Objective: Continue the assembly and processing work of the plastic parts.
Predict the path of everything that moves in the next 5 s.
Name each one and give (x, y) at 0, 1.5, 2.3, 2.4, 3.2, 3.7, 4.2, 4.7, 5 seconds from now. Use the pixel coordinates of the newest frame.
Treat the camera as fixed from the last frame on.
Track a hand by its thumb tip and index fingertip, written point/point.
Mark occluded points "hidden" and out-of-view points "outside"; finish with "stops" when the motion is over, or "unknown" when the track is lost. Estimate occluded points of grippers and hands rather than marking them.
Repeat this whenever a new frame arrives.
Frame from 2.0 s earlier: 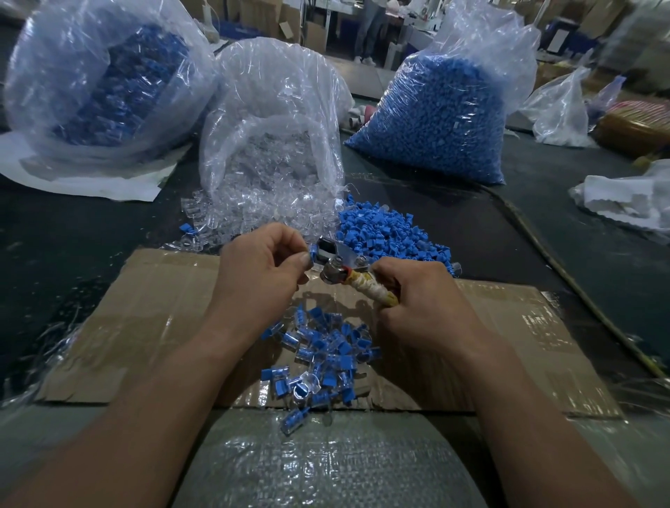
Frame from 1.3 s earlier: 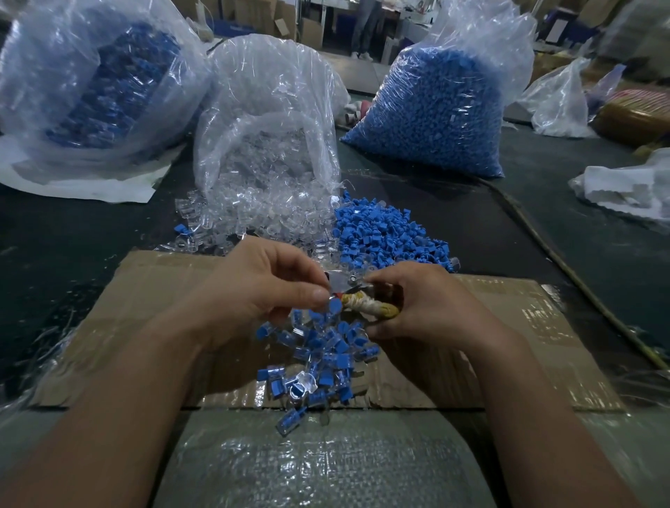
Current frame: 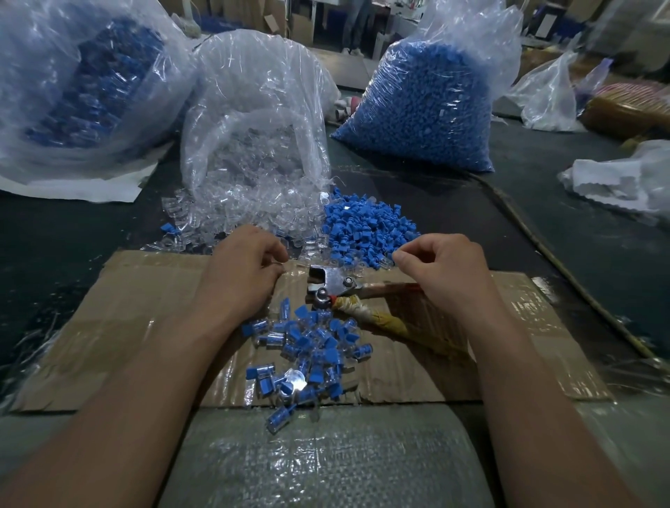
clear plastic housing: hidden (305, 249) (318, 253) (320, 253) (317, 254) (313, 257) (314, 256) (318, 262) (319, 264)
small blue plastic insert: hidden hidden (343, 241) (330, 247) (323, 254) (319, 259) (319, 256) (323, 262) (324, 265)
left hand: (284, 260)/(288, 260) (300, 251)/(305, 241) (313, 260)/(316, 254) (314, 261)/(317, 255) (314, 261)/(316, 254) (316, 261)/(314, 256) (313, 262)/(312, 258) (316, 274)/(317, 262) (317, 271)/(320, 264)
right hand: (390, 249)/(394, 255) (383, 244)/(377, 239) (336, 248)/(329, 236) (323, 255)/(314, 241) (317, 265)/(307, 236) (320, 259)/(307, 236) (312, 275)/(309, 242) (319, 270)/(314, 236) (317, 275)/(313, 241)

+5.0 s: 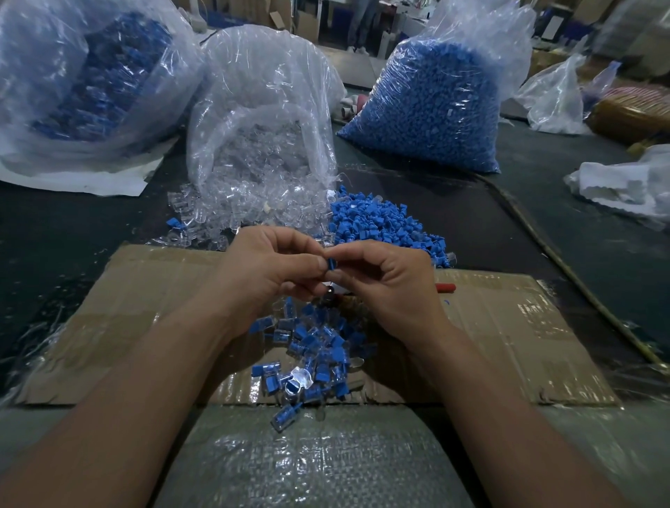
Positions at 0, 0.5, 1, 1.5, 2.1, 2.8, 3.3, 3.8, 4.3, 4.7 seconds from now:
pliers with taped handle: (343, 297) (367, 300) (368, 291) (380, 250) (365, 265) (361, 265) (363, 290) (363, 297) (370, 299) (370, 299)
clear plastic housing: (327, 263) (316, 249) (312, 248) (306, 239) (309, 237) (306, 236) (331, 290) hidden hidden hidden
small blue plastic insert: (332, 264) (320, 248) (315, 247) (309, 237) (313, 236) (309, 235) (335, 292) hidden hidden hidden
left hand: (325, 270)/(327, 263) (317, 254)/(316, 249) (309, 253)/(310, 247) (303, 242)/(305, 237) (306, 240)/(311, 234) (302, 238)/(306, 235) (328, 297)/(329, 285) (298, 249)/(302, 248) (300, 260)/(314, 233) (301, 255)/(297, 238)
right hand: (324, 273)/(321, 239) (371, 314)/(367, 269) (374, 305)/(372, 293) (384, 274)/(379, 254) (361, 286)/(362, 266) (359, 282)/(352, 262) (363, 309)/(353, 270) (353, 322)/(357, 262) (381, 255)/(384, 255) (389, 250)/(393, 253)

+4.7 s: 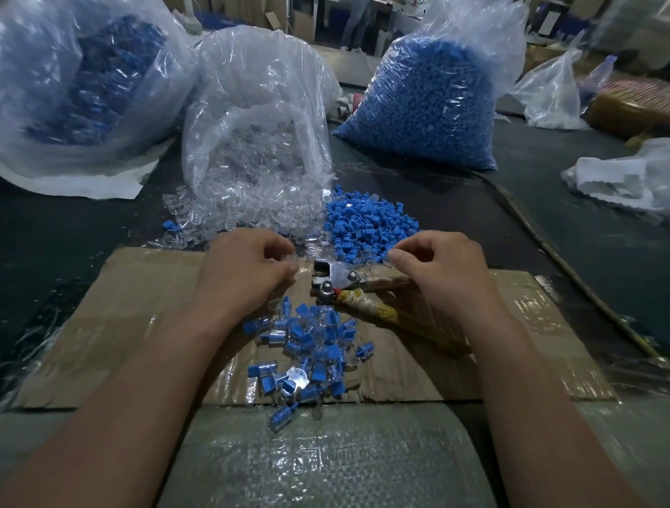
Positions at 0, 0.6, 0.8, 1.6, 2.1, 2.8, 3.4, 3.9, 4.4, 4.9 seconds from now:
clear plastic housing: hidden (302, 239) (295, 236) (302, 242) (312, 248) (323, 261) (320, 259) (324, 258) (324, 261) (311, 247)
small blue plastic insert: hidden hidden hidden hidden (355, 242) (330, 262) (325, 261) (328, 259) (328, 263) (314, 246)
left hand: (296, 255)/(292, 238) (305, 238)/(293, 244) (294, 242)/(299, 229) (299, 246)/(295, 238) (308, 255)/(307, 246) (327, 267)/(326, 259) (320, 265)/(319, 259) (319, 265)/(322, 257) (324, 269)/(322, 262) (312, 253)/(308, 249)
right hand: (385, 249)/(389, 251) (388, 246)/(380, 240) (380, 255)/(369, 246) (381, 241)/(379, 235) (345, 249)/(345, 239) (314, 272)/(325, 259) (317, 273)/(312, 241) (322, 265)/(320, 233) (324, 267)/(321, 243) (371, 309)/(368, 270)

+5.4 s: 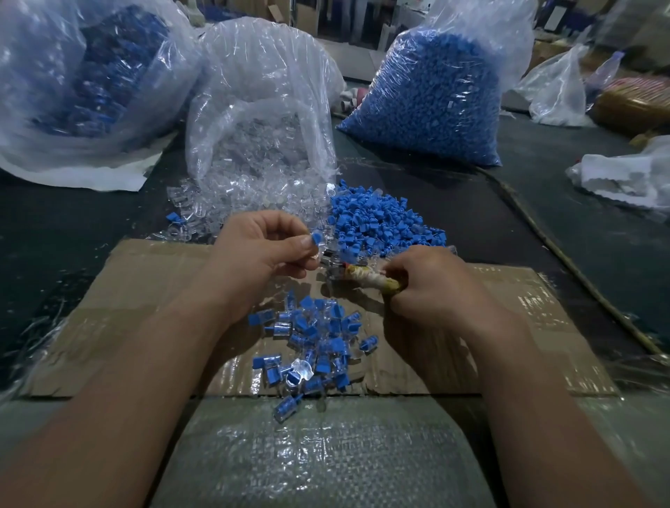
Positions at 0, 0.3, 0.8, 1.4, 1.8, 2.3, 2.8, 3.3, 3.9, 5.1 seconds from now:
pliers with taped handle: (370, 275) (378, 254) (371, 250) (365, 257) (361, 259) (362, 268) (362, 287) (363, 287) (367, 293) (367, 293)
clear plastic housing: (313, 240) (306, 233) (309, 230) (311, 233) (306, 234) (292, 223) (325, 298) hidden hidden hidden
small blue plastic insert: (316, 238) (309, 231) (312, 227) (313, 232) (308, 233) (295, 221) (328, 304) hidden hidden hidden
left hand: (312, 245)/(312, 242) (304, 237)/(304, 234) (305, 234)/(307, 230) (307, 236)/(310, 233) (301, 235)/(305, 234) (288, 225)/(290, 218) (318, 303)/(325, 293) (283, 227)/(285, 192) (282, 242)/(287, 232) (295, 250)/(292, 244)
right hand: (382, 293)/(381, 291) (387, 275)/(384, 256) (372, 276)/(370, 251) (366, 282)/(364, 263) (363, 283)/(357, 266) (366, 288)/(355, 256) (352, 320)/(357, 261) (356, 278)/(364, 253) (360, 273)/(366, 252) (367, 268)/(374, 251)

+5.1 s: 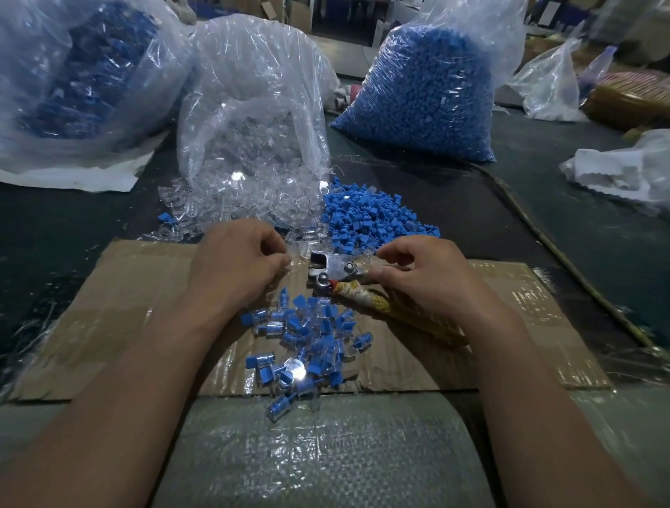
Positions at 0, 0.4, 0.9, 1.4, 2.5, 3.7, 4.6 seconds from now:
clear plastic housing: hidden hidden (300, 223) (307, 238) (308, 237) (307, 240) (317, 248)
small blue plastic insert: hidden hidden hidden hidden (400, 242) (395, 227) (323, 248)
left hand: (291, 247)/(288, 242) (292, 252)/(294, 228) (291, 225)/(305, 193) (311, 244)/(304, 248) (303, 246)/(307, 232) (302, 246)/(302, 239) (315, 258)/(316, 248)
right hand: (363, 264)/(369, 247) (372, 253)/(376, 246) (396, 231)/(393, 231) (398, 238)/(383, 227) (400, 243)/(390, 227) (383, 230)/(385, 216) (311, 263)/(316, 243)

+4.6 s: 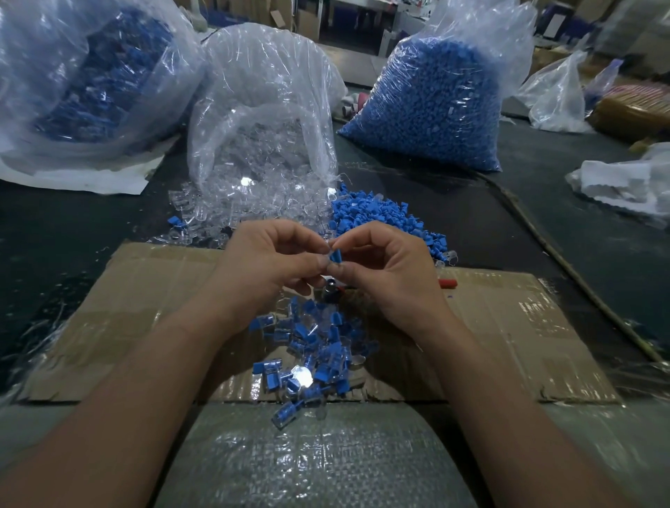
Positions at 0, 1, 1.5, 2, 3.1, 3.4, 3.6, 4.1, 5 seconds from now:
pliers with taped handle: (350, 295) (350, 295) (350, 295) (350, 295) (368, 292) (365, 280) (378, 254) (367, 259) (363, 265)
clear plastic housing: (329, 255) (332, 259) (325, 254) (331, 258) (315, 243) (311, 240) (309, 233) stops
small blue plastic insert: (335, 256) (336, 259) (329, 255) (335, 259) (320, 242) (315, 238) (312, 231) (312, 228) (307, 232)
left hand: (326, 264)/(327, 255) (333, 272)/(331, 260) (322, 260)/(321, 257) (329, 266)/(335, 262) (312, 248)/(313, 245) (306, 244)/(309, 241) (303, 237)/(306, 234) (306, 231)/(311, 228) (303, 233)/(307, 233)
right hand: (322, 270)/(328, 250) (338, 254)/(325, 244) (320, 273)/(318, 238) (327, 267)/(330, 227) (373, 320)/(370, 274) (382, 291)/(377, 282) (387, 275)/(384, 258) (364, 283)/(368, 260) (366, 286)/(364, 276)

